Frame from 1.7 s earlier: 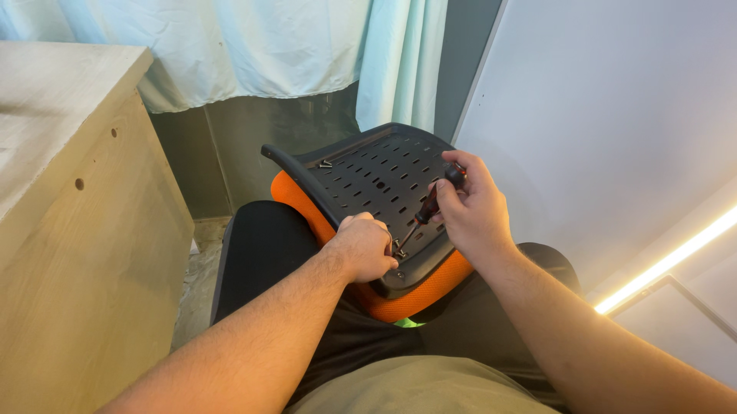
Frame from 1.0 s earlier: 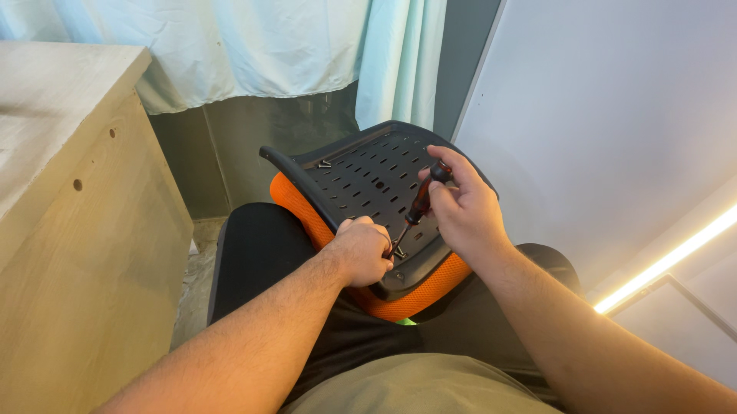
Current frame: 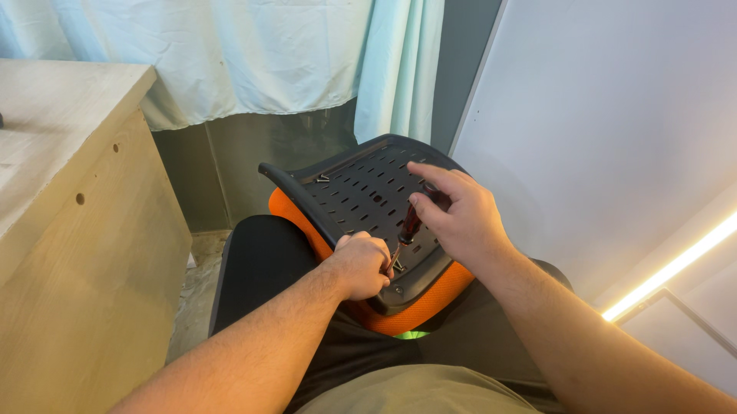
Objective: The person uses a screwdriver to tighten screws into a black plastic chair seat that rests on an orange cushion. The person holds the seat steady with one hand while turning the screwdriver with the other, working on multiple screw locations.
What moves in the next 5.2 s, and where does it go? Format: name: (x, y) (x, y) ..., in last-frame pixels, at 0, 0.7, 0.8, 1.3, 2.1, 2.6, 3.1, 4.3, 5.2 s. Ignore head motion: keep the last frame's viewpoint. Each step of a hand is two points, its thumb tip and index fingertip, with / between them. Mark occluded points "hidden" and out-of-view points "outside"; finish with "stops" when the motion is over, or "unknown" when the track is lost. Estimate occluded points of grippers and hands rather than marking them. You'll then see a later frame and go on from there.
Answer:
left hand: (391, 286)/(386, 283) (391, 286)/(387, 285) (388, 284)/(388, 284) (409, 281)/(398, 268) (411, 234)/(421, 231) stops
right hand: (419, 199)/(415, 169) (419, 194)/(414, 172) (422, 192)/(413, 172) (424, 187)/(411, 164) (446, 178)/(427, 175) (435, 181)/(429, 180) (442, 180)/(428, 184) stops

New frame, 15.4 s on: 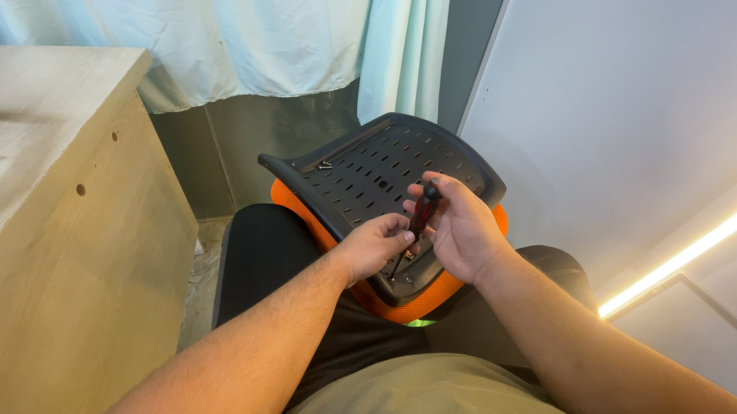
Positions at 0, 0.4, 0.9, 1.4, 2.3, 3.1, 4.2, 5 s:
left hand: (412, 234)/(419, 234) (409, 231)/(421, 229) (414, 237)/(419, 234) (410, 234)/(421, 234) (418, 253)/(414, 240) (416, 244)/(420, 237) (411, 247)/(418, 240) (414, 251)/(417, 239)
right hand: (447, 182)/(429, 180) (447, 181)/(424, 182) (436, 184)/(435, 183) (442, 191)/(427, 172) (426, 205)/(446, 207) (426, 194)/(444, 203) (432, 209)/(418, 183) (426, 207)/(465, 216)

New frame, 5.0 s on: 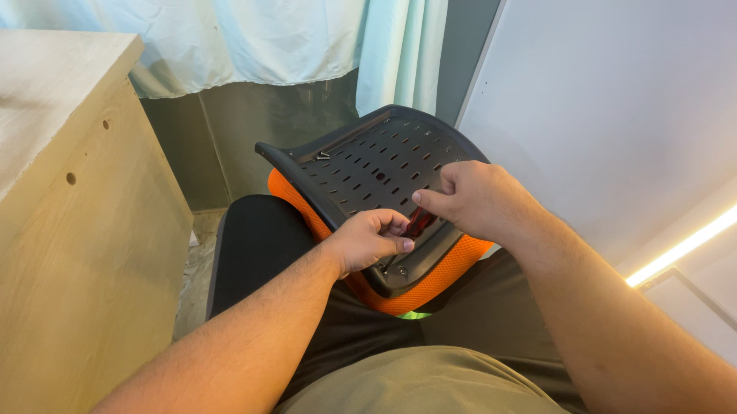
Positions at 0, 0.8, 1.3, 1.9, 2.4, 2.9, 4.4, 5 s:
red and black screwdriver: (418, 223) (413, 218) (413, 221) (392, 187) (376, 179) (370, 180) (379, 184) (355, 176)
small dark metal screw: hidden hidden hidden (402, 242) hidden hidden hidden (421, 212)
left hand: (412, 245)/(415, 232) (409, 243)/(414, 235) (410, 242)/(416, 233) (393, 210)/(391, 196) (389, 199)/(383, 191) (384, 197)/(378, 192) (390, 202)/(384, 201) (367, 184)/(364, 192)
right hand: (425, 200)/(465, 208) (427, 204)/(426, 189) (421, 204)/(430, 196) (417, 210)/(412, 211) (404, 256)/(402, 247) (415, 243)/(411, 237) (422, 247)/(416, 241) (420, 214)/(419, 204)

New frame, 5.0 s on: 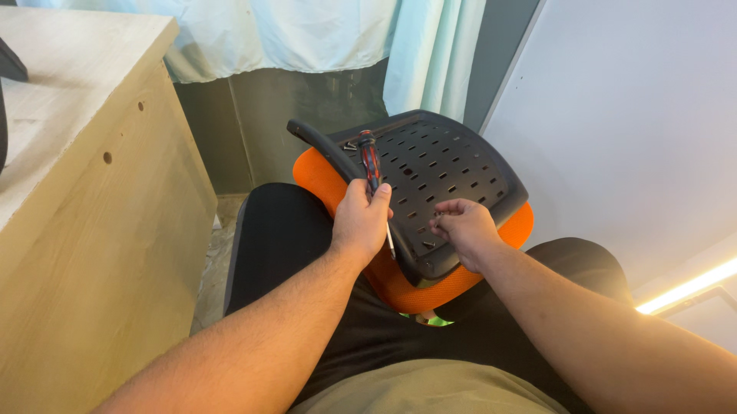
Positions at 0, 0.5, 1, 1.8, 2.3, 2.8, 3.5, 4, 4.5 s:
red and black screwdriver: (374, 178) (388, 173) (352, 171) (337, 176) (345, 178) (373, 194) (433, 199) stops
black perforated plastic chair seat: (412, 182) (401, 179) (389, 176) (385, 170) (381, 171) (366, 180) (372, 182) stops
orange cushioned swivel chair base: (411, 228) (394, 238) (382, 232) (383, 226) (384, 223) (373, 225) stops
left hand: (386, 187)/(383, 195) (390, 194)/(391, 190) (351, 188)/(339, 179) (332, 192)/(320, 180) (337, 195)/(327, 191) (367, 208)/(363, 210) (368, 239)/(358, 229) (361, 238)/(351, 237) (384, 239)/(380, 236)
right hand: (437, 218)/(436, 209) (440, 194)/(440, 188) (405, 240)/(414, 199) (447, 208)/(462, 183) (414, 203)/(417, 176) (429, 194)/(444, 171) (427, 188)/(434, 187) (423, 197)/(431, 193) (425, 195)/(433, 193)

